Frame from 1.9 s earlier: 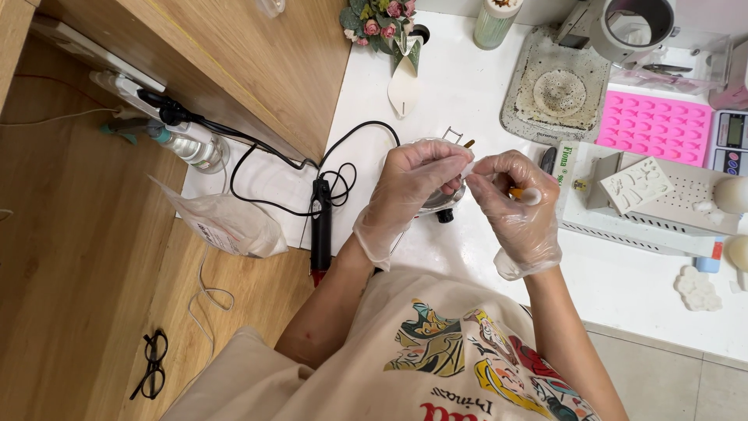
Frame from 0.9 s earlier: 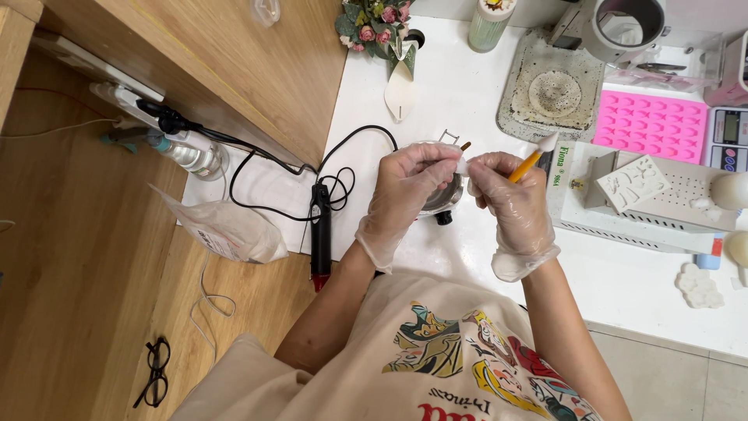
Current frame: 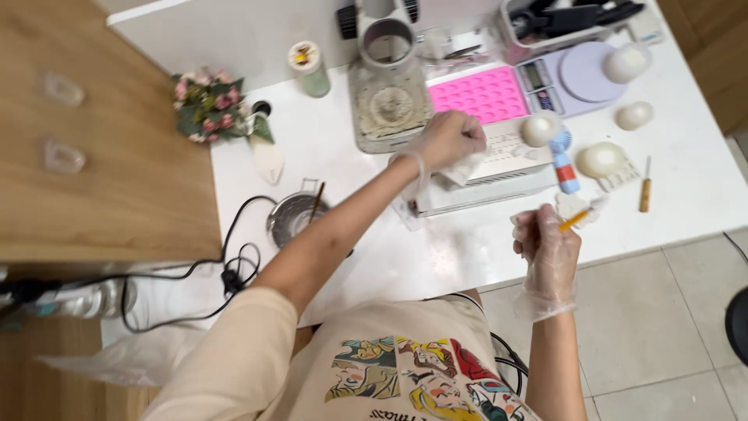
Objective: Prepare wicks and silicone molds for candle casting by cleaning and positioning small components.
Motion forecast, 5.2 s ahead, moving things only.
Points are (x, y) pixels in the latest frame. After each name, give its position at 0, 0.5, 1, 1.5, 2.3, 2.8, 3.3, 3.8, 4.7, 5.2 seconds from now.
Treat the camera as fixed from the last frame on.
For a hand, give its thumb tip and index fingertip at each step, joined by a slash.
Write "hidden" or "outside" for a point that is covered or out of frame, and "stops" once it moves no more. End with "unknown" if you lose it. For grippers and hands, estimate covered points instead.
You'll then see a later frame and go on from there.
yellow sculpting tool with white tips: (574, 220) (593, 208) (498, 158) (651, 158) (510, 186) (388, 189) (343, 212) (363, 191) (372, 193) (362, 205)
white rectangular silicone mold: (460, 167) (460, 167) (460, 167) (460, 167) (448, 160) (351, 205) (312, 228) (321, 221) (315, 213) (310, 228)
small white wax piece: hidden hidden hidden hidden hidden hidden hidden hidden (330, 209) (323, 222)
left hand: (482, 143)/(481, 140) (528, 174)/(516, 146) (540, 264)/(539, 256) (576, 288)/(567, 293) (452, 167)/(448, 157) (348, 216)/(355, 196) (306, 236)/(316, 214) (313, 230)/(325, 212) (307, 227)/(316, 205) (305, 224)/(311, 206)
right hand: (543, 206)/(519, 224) (602, 184)/(558, 169) (504, 126)/(468, 106) (700, 122)/(672, 73) (485, 193)/(482, 186) (357, 203)/(362, 182) (317, 221)/(322, 207) (336, 195)/(332, 195) (341, 207)/(342, 211) (329, 226)/(334, 224)

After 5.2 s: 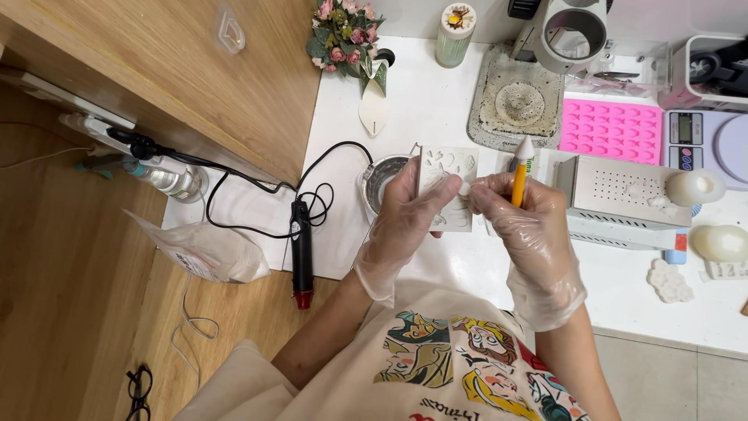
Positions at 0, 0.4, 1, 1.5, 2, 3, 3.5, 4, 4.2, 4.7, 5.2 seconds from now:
yellow sculpting tool with white tips: (519, 185) (533, 181) outside (729, 233) (657, 208) (521, 168) (478, 160) (472, 159) (474, 159) (466, 162) (487, 165)
white rectangular silicone mold: (448, 188) (458, 189) (583, 177) stops
small white wax piece: (466, 187) (479, 187) (671, 243) (651, 222) (599, 201) (462, 170) (432, 171) (428, 170) (428, 169) (420, 174) (449, 179)
left hand: (454, 182)/(455, 167) (468, 179)/(467, 166) (598, 173)/(580, 157) (593, 159)/(572, 143) (603, 173)/(598, 182) (457, 176)/(454, 163) (424, 171)/(432, 171) (420, 171)/(430, 174) (419, 170)/(430, 171) (415, 174)/(414, 172) (406, 186)/(409, 183)
right hand: (474, 193)/(475, 193) (489, 192)/(484, 194) (696, 245)/(684, 249) (675, 221)/(662, 226) (613, 205)/(603, 208) (469, 184)/(470, 177) (439, 179)/(437, 180) (436, 176)/(435, 183) (436, 178)/(435, 185) (424, 180)/(427, 183) (449, 182)/(454, 186)

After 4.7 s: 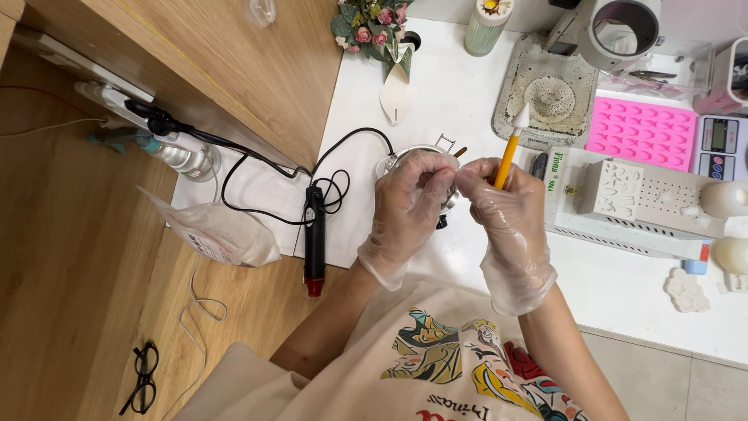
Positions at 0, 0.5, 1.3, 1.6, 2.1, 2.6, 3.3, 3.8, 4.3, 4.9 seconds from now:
yellow sculpting tool with white tips: (506, 163) (526, 167) (521, 182) (527, 186) (519, 183) (525, 179) (719, 220) outside (689, 226) (691, 217)
white rectangular silicone mold: (618, 189) (618, 189) (618, 189) (618, 189) (618, 189) (618, 189) (618, 189) (618, 189) (622, 186) (642, 185)
small white wax piece: (456, 172) (483, 179) (478, 179) (485, 177) (473, 179) (469, 178) hidden hidden hidden hidden
left hand: (452, 172)/(450, 170) (431, 182)/(434, 179) (471, 181)/(475, 181) (476, 179)/(482, 181) (465, 177)/(472, 185) (461, 177)/(465, 180) (423, 175)/(423, 172) (587, 186)/(582, 160) (616, 174)/(615, 173) (630, 179)/(632, 160)
right hand: (459, 178)/(461, 181) (483, 182)/(487, 186) (482, 191)/(486, 191) (488, 184)/(494, 184) (476, 186)/(478, 186) (476, 189)/(477, 181) (658, 213)/(653, 208) (716, 269)/(717, 264) (658, 218)/(658, 210) (638, 201)/(646, 191)

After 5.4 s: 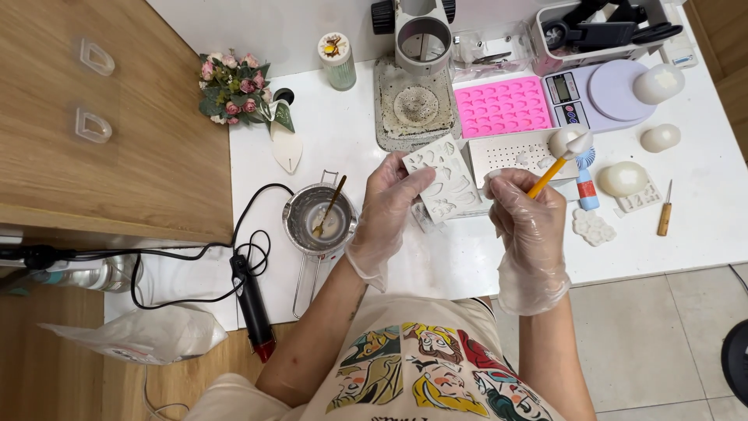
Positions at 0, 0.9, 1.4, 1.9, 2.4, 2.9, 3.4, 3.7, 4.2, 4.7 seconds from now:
yellow sculpting tool with white tips: (546, 179) (566, 195) (491, 182) (462, 180) (387, 187) (366, 194) (351, 200) stops
white rectangular silicone mold: (442, 178) (481, 173) (462, 169) stops
small white wax piece: (489, 181) (513, 193) (446, 181) (362, 190) (338, 200) (326, 206) (315, 205) (319, 204) stops
left hand: (427, 170)/(429, 154) (477, 170)/(454, 153) (437, 185)/(445, 176) (347, 188)/(363, 193) (324, 205)/(339, 205) (316, 209)/(325, 207) (305, 208)/(316, 208) (310, 209)/(320, 208) (305, 208)/(316, 211) (312, 207)/(321, 209)
right hand: (500, 181)/(495, 181) (519, 204)/(520, 198) (450, 199)/(451, 191) (428, 166)/(404, 179) (387, 175)/(373, 188) (363, 182)/(359, 197) (353, 180)/(353, 205) (356, 181)/(349, 199) (361, 178)/(355, 197) (356, 182)/(355, 197)

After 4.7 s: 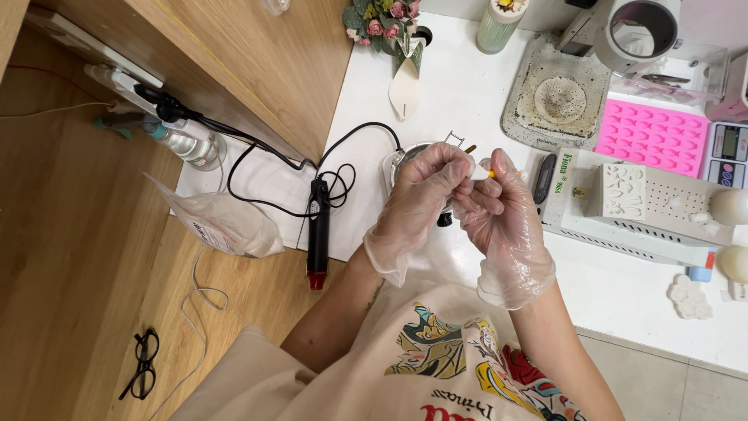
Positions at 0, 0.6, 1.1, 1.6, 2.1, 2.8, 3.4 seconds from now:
yellow sculpting tool with white tips: (494, 174) (515, 172) (493, 145) (464, 173) (488, 151) (690, 227) (685, 207)
small white wax piece: (471, 166) (464, 161) (443, 142) hidden hidden hidden hidden
left hand: (460, 165)/(465, 170) (454, 155)/(461, 164) (432, 139)/(440, 143) (419, 143)/(427, 144) (405, 147)/(415, 153) (609, 177)/(585, 161) (622, 175)/(623, 156)
right hand: (503, 156)/(495, 172) (509, 155)/(495, 173) (464, 142)/(455, 147) (436, 162)/(438, 164) (456, 162)/(447, 156) (661, 226)/(652, 233) (656, 199)/(667, 189)

